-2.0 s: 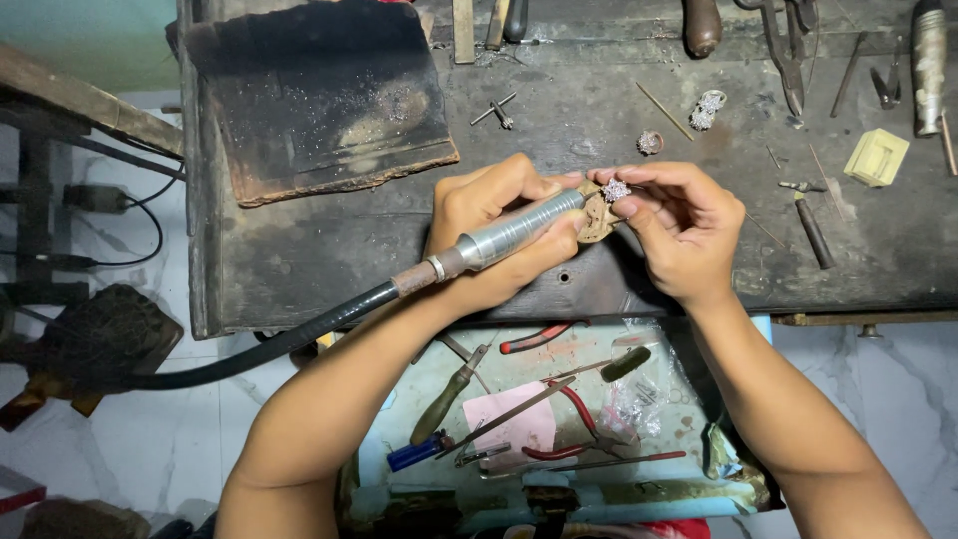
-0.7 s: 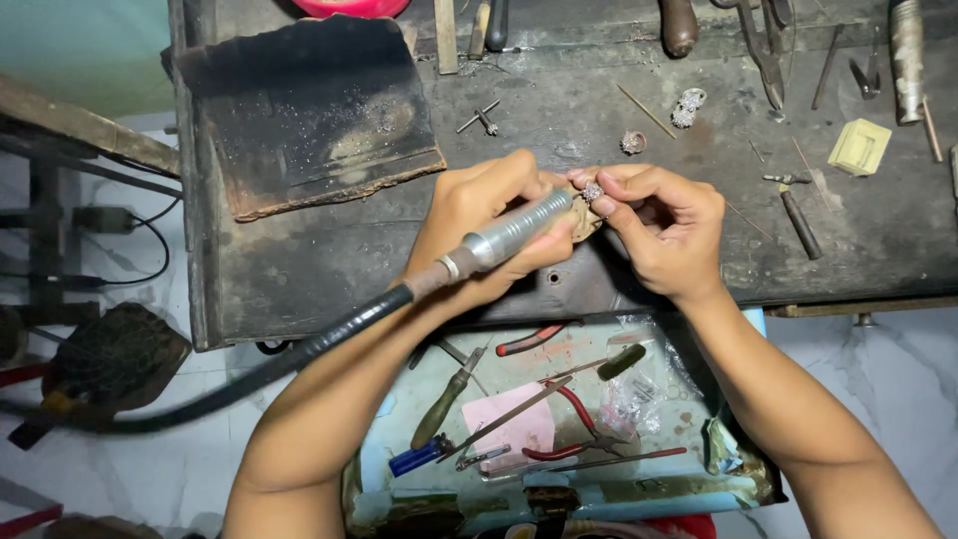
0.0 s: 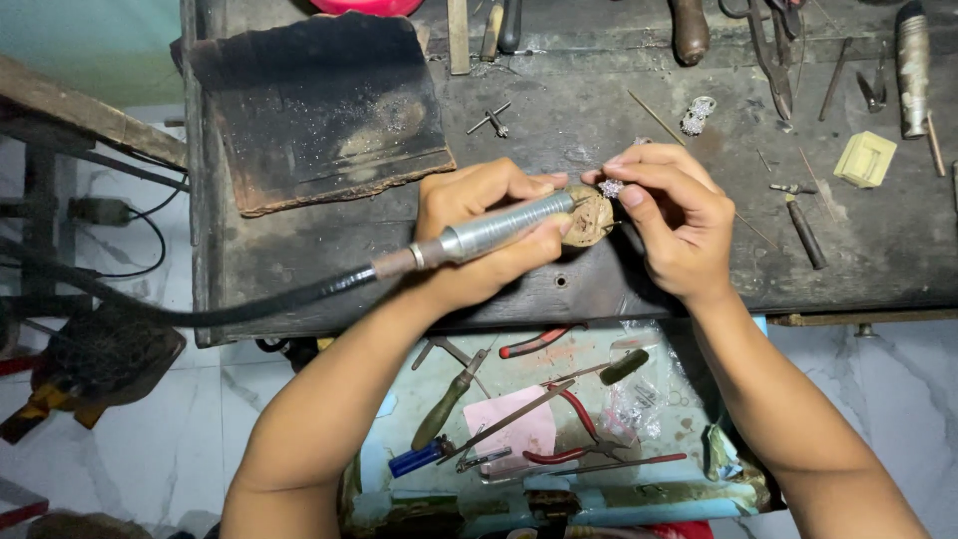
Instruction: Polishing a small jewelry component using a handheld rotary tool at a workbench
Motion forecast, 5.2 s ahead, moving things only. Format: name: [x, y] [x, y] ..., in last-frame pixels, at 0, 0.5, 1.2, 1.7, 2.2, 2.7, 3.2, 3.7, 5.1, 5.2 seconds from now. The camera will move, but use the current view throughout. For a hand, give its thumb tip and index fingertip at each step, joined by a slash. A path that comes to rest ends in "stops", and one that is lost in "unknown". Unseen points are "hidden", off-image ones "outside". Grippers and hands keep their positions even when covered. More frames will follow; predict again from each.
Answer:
silver rotary tool handpiece with black flexible shaft: [491, 232] [526, 268] [525, 266] [524, 266] [528, 222] [569, 240] [497, 239] [503, 250] stops
left hand: [568, 227]/[539, 207] [584, 240]/[561, 226] [582, 239]/[556, 227] [582, 241]/[558, 226] [595, 223]/[553, 211] [622, 232]/[574, 209] [571, 225]/[537, 213] [575, 228]/[540, 222] stops
right hand: [623, 183]/[613, 173] [601, 193]/[608, 165] stops

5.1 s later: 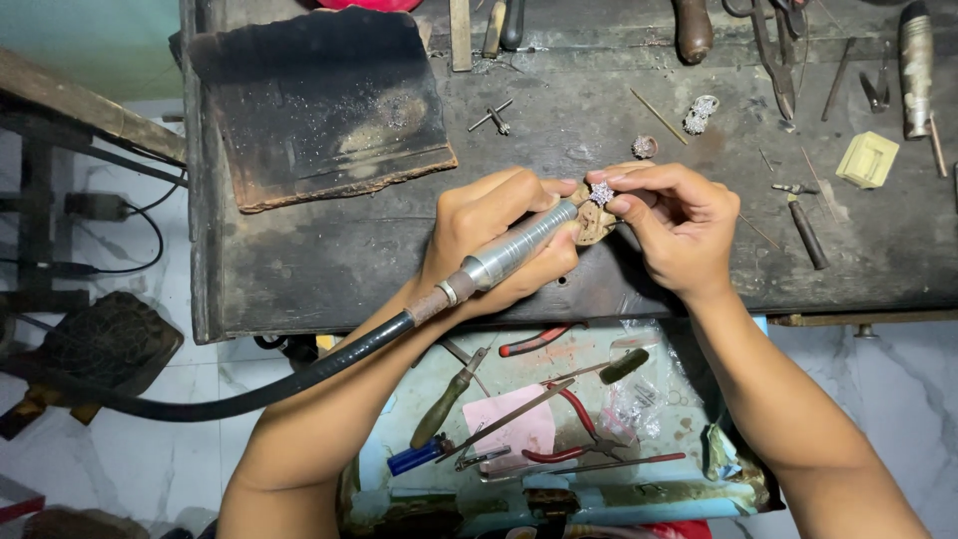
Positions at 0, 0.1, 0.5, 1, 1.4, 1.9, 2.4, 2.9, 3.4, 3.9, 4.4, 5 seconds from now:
silver rotary tool handpiece with black flexible shaft: [507, 252] [506, 251] [519, 243] [532, 262] [536, 260] [532, 283] [541, 272] [489, 237] [494, 238] [496, 240] [557, 258] [550, 260]
left hand: [578, 227]/[544, 221] [577, 228]/[543, 221] [592, 218]/[548, 217] [587, 221]/[569, 214] [599, 222]/[565, 222] [593, 237]/[559, 239] [595, 234]/[562, 227] [571, 215]/[537, 207] [572, 212]/[540, 205] [578, 213]/[541, 205] [597, 231]/[569, 219] [592, 232]/[563, 220]

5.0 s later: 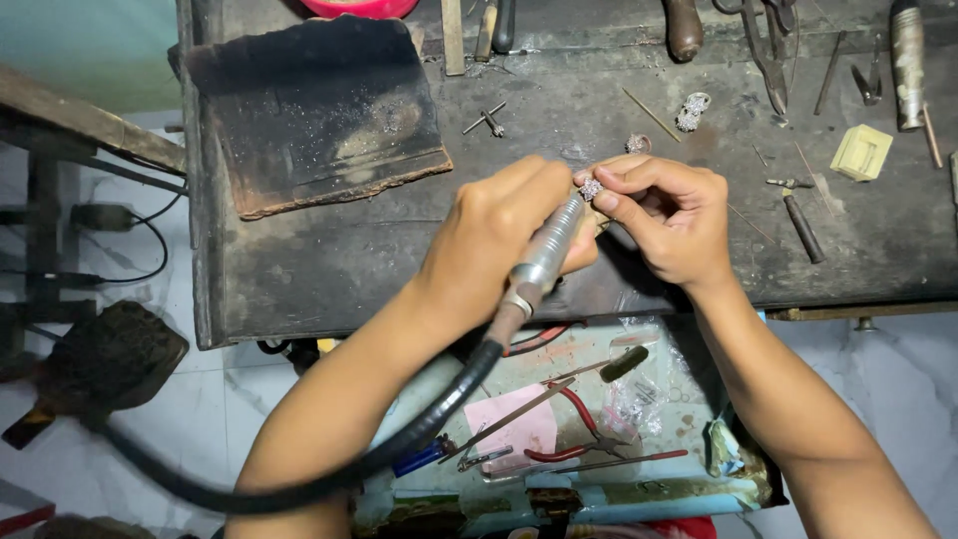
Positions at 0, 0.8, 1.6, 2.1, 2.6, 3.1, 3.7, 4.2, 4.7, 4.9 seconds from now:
silver rotary tool handpiece with black flexible shaft: [542, 259] [499, 263] [516, 265] [519, 265] [544, 227] [539, 280] [520, 258] [460, 212] [472, 229] [477, 233]
left hand: [583, 231]/[554, 219] [572, 227]/[546, 215] [569, 222]/[555, 217] [571, 224]/[558, 215] [611, 206]/[555, 205] [592, 227]/[561, 235] [591, 225]/[546, 225] [533, 188]/[508, 167] [555, 205]/[521, 202] [554, 205]/[519, 203]
right hand: [593, 193]/[603, 193] [596, 187]/[604, 163] [587, 182]/[596, 172] [587, 182]/[596, 173] [588, 180]/[598, 174] [590, 182]/[598, 172] [596, 183]/[600, 176] [595, 181]/[597, 154] [594, 183]/[591, 165] [590, 184]/[588, 166]

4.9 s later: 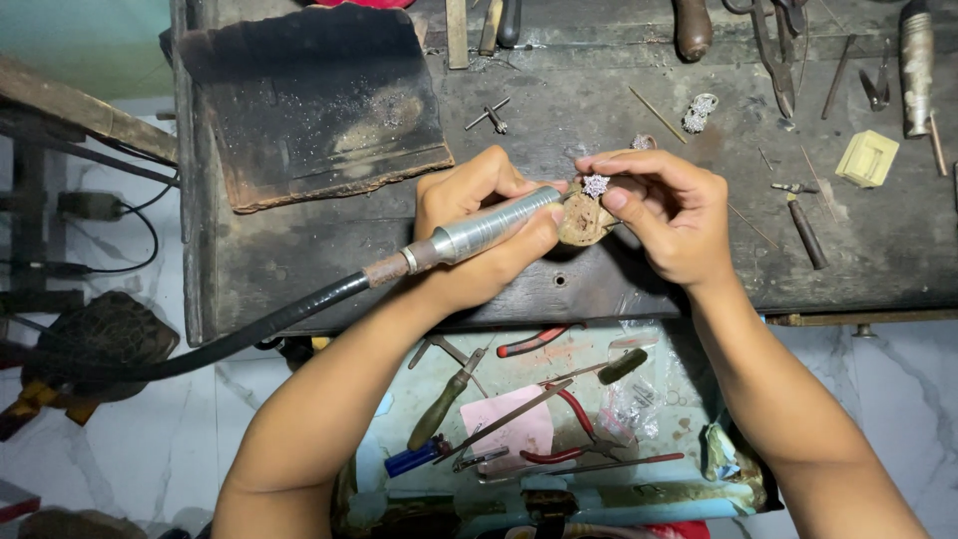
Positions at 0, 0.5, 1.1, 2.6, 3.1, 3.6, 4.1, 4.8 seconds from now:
silver rotary tool handpiece with black flexible shaft: [481, 234] [495, 247] [505, 258] [518, 275] [521, 274] [552, 291] [520, 273] [524, 273]
left hand: [560, 207]/[524, 203] [573, 221]/[533, 214] [574, 228]/[538, 221] [569, 216]/[560, 230] [567, 217]/[556, 230] [591, 232]/[572, 249] [572, 226]/[556, 232] [568, 226]/[558, 228]
right hand: [596, 186]/[594, 167] [601, 186]/[601, 169] [595, 191]/[601, 175] [599, 186]/[607, 176] [600, 190]/[605, 179] [598, 193]/[604, 181] [598, 191]/[606, 174] [598, 197]/[610, 183]

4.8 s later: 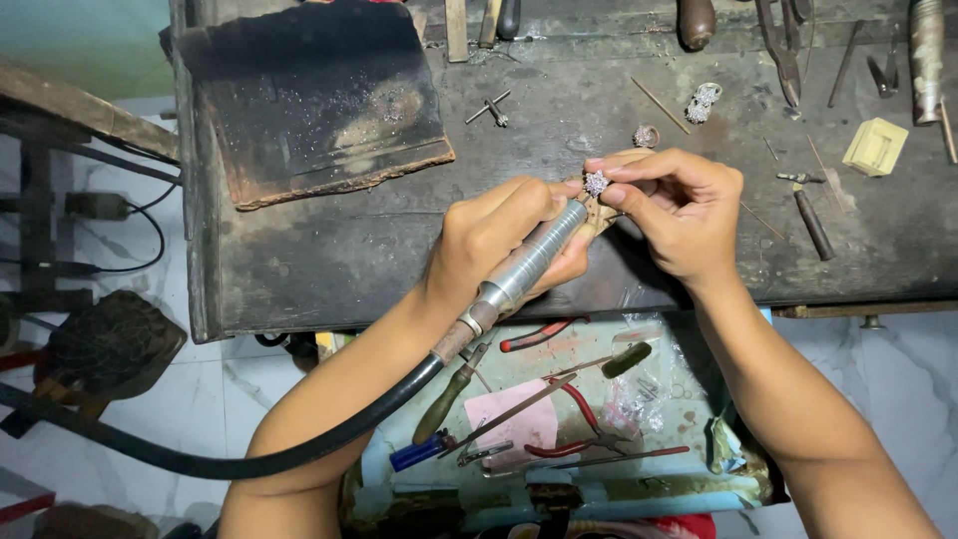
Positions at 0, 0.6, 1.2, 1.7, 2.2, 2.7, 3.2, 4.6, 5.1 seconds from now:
silver rotary tool handpiece with black flexible shaft: [524, 266] [525, 262] [536, 274] [529, 276] [535, 278] [562, 287] [511, 268] [567, 279] [480, 244]
left hand: [568, 219]/[559, 221] [578, 217]/[555, 223] [598, 226]/[554, 240] [585, 218]/[568, 224] [581, 217]/[568, 233] [596, 222]/[574, 242] [589, 230]/[556, 231] [617, 235]/[586, 217] [568, 210]/[527, 217]

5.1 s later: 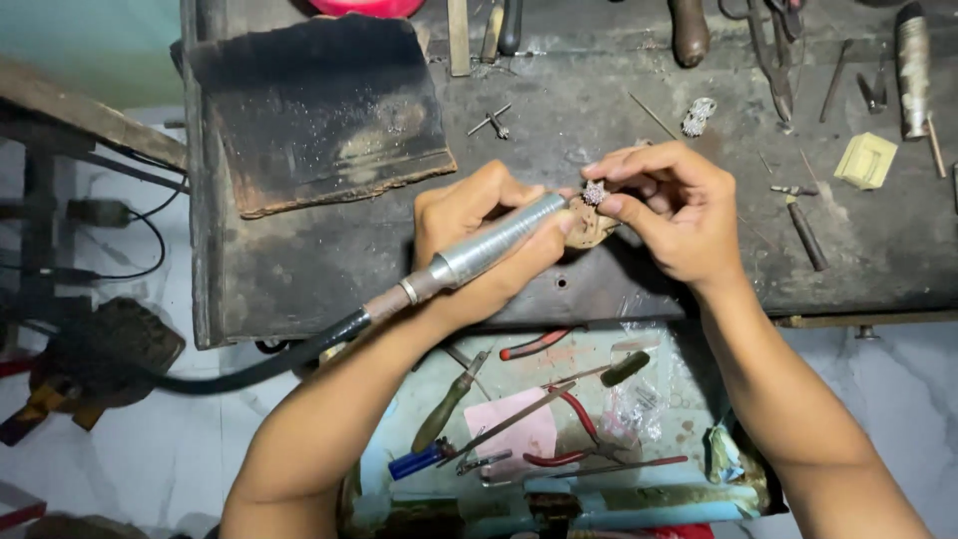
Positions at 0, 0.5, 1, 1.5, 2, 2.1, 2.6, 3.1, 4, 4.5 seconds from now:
silver rotary tool handpiece with black flexible shaft: [482, 250] [509, 258] [523, 266] [528, 268] [540, 261] [544, 258] [524, 266] [529, 271] [536, 261] [525, 267]
left hand: [568, 218]/[528, 223] [580, 225]/[554, 222] [578, 227]/[565, 216] [562, 228]/[566, 217] [580, 215]/[568, 224] [592, 228]/[568, 224] [582, 223]/[562, 224] [581, 222]/[570, 224] [584, 220]/[567, 221] [587, 227]/[569, 226]
right hand: [601, 201]/[619, 180] [607, 200]/[612, 175] [599, 203]/[610, 170] [599, 206]/[614, 187] [593, 198]/[613, 204] [594, 195]/[615, 205] [598, 201]/[614, 202] [603, 201]/[619, 194] [595, 201]/[616, 208] [599, 203]/[616, 203]

